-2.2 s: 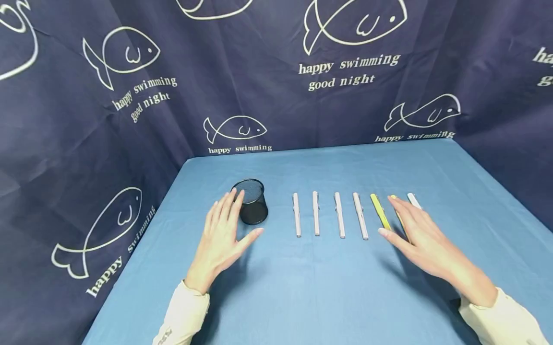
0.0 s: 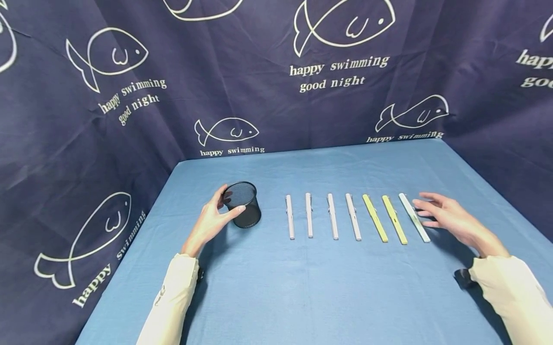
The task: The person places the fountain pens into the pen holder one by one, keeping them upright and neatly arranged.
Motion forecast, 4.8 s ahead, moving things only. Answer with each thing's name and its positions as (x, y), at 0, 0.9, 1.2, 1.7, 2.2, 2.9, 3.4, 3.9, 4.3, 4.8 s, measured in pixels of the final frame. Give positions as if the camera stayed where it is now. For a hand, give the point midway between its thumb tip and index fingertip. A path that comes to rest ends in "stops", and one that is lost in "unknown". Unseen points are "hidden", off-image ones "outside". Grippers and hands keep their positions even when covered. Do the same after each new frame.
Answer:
pale white-green fountain pen: (415, 218) (413, 218) (413, 217) (414, 218) (415, 219) (407, 208) (397, 200) (386, 197) (379, 197) (367, 197)
right hand: (424, 198) (418, 202) (417, 202) (417, 204) (419, 204) (411, 189) (403, 179) (394, 176) (388, 175) (375, 173)

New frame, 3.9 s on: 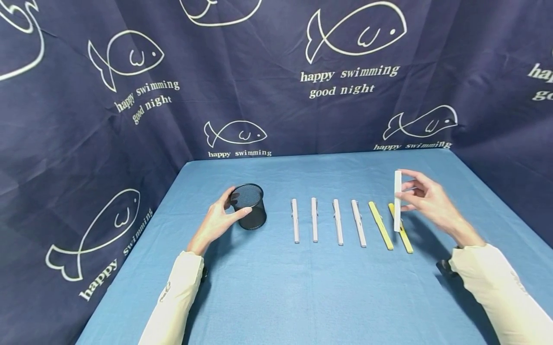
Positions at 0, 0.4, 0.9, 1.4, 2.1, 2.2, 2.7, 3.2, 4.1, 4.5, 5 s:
pale white-green fountain pen: (397, 200) (390, 200) (378, 198) (363, 197) (348, 198) (345, 198) (338, 197) (328, 197) (314, 194) (308, 193) (300, 192)
right hand: (401, 184) (395, 182) (383, 180) (367, 177) (352, 179) (349, 180) (342, 178) (332, 178) (318, 177) (312, 175) (304, 173)

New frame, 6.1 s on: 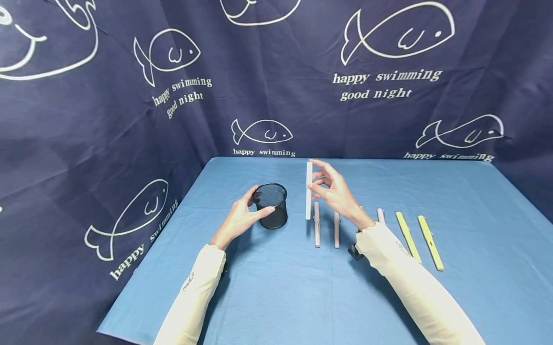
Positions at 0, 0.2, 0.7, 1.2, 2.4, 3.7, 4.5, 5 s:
pale white-green fountain pen: (308, 191) (306, 189) (297, 187) (292, 184) (283, 180) (280, 180) (271, 201) (271, 201)
right hand: (315, 172) (310, 170) (302, 169) (297, 167) (290, 162) (286, 163) (288, 166) (297, 168)

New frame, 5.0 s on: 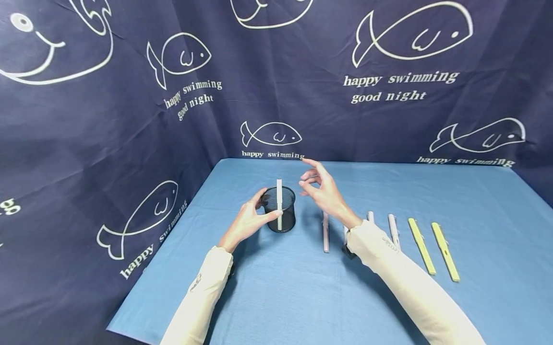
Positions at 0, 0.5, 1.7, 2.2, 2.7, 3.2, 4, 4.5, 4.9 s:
right hand: (306, 171) (311, 172) (335, 174) (348, 175) (357, 177) (367, 178) (383, 179) (398, 183) (410, 185)

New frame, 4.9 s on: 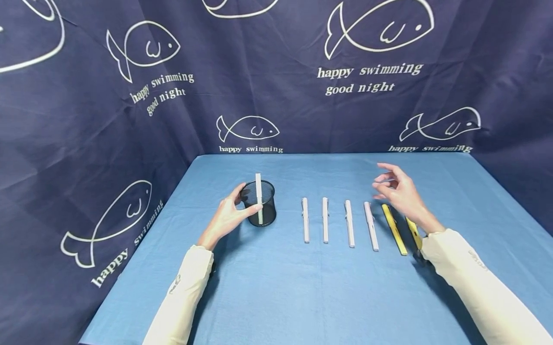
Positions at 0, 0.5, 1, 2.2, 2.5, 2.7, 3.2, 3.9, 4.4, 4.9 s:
right hand: (382, 174) (394, 177) (400, 184) (418, 193) (423, 197) (423, 199) (424, 204) (419, 211) (417, 214) (415, 216)

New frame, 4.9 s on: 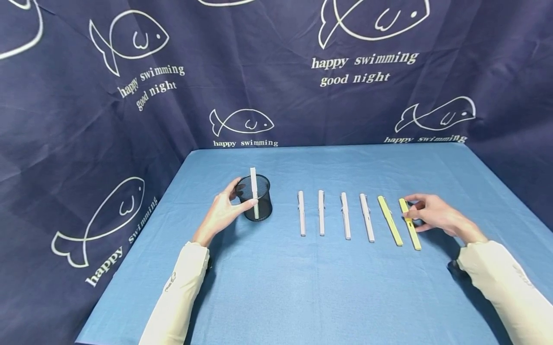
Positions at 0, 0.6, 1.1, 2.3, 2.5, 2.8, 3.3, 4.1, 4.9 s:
yellow fountain pen: (410, 224) (413, 224) (414, 223) (403, 207) (401, 205) (394, 204) (381, 199) (363, 196) (346, 195)
right hand: (411, 208) (414, 208) (416, 206) (407, 190) (405, 187) (399, 186) (387, 181) (369, 178) (351, 177)

